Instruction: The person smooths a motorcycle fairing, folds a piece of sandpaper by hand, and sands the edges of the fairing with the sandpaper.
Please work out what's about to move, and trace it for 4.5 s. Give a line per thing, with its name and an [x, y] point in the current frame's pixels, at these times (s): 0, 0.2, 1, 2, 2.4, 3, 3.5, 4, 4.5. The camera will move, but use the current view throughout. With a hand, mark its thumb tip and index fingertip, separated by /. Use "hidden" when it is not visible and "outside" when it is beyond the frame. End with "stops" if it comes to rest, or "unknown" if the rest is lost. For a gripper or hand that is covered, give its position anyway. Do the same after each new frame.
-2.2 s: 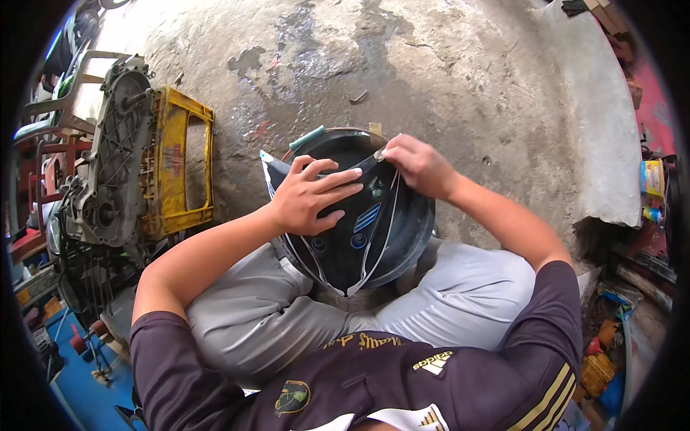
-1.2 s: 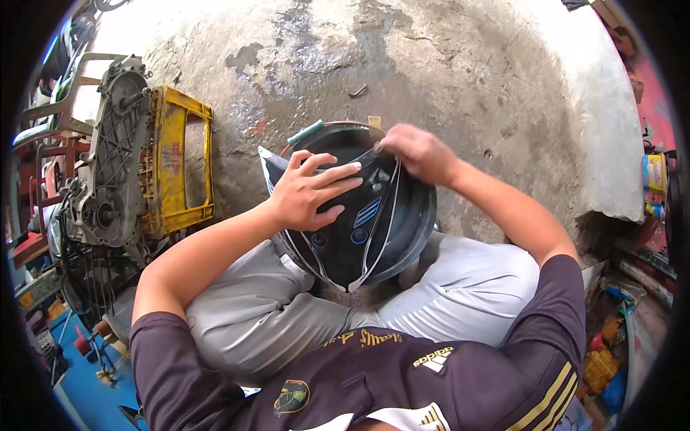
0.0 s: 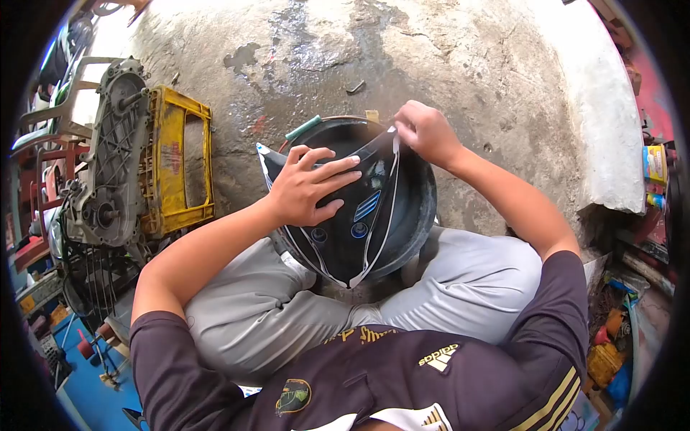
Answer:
small folded piece of sandpaper: [392, 127] [368, 147] [363, 150] [361, 146] [360, 145] [377, 133] [380, 126] [400, 118] [418, 113]
left hand: [334, 203]/[357, 176] [333, 203]/[358, 176] [336, 207]/[349, 179] [328, 235]/[348, 185] stops
right hand: [394, 128]/[395, 124] [378, 150]/[378, 145] [372, 155]/[374, 147] [376, 139]/[379, 134] [368, 147]/[371, 143] [383, 140]/[386, 134] [393, 123]/[393, 120] [398, 125]/[402, 119] [418, 115]/[422, 112]

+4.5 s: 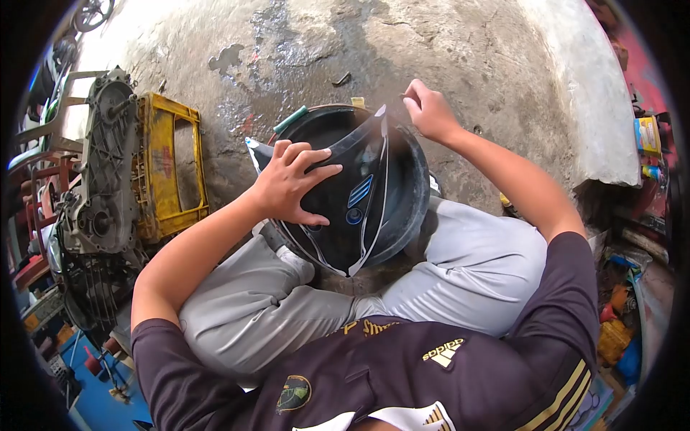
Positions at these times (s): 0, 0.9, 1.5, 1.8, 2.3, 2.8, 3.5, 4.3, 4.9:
left hand: [323, 220]/[339, 170] [343, 192]/[347, 163] stops
right hand: [404, 98]/[408, 95] [399, 108]/[397, 101] [389, 109]/[387, 97] [385, 109]/[384, 95] [381, 111]/[380, 99] [386, 105]/[386, 96] stops

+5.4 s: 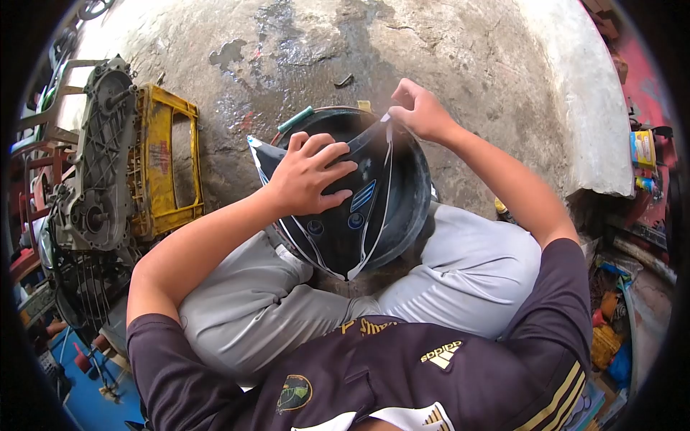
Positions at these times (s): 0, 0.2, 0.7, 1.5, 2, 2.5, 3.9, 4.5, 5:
right hand: [390, 115]/[395, 105] [388, 118]/[393, 107] [388, 118]/[394, 110] [392, 116]/[391, 99] [391, 120]/[392, 104] [388, 123]/[392, 108] [384, 123]/[385, 115] [394, 116]/[397, 110] [393, 119]/[392, 113]

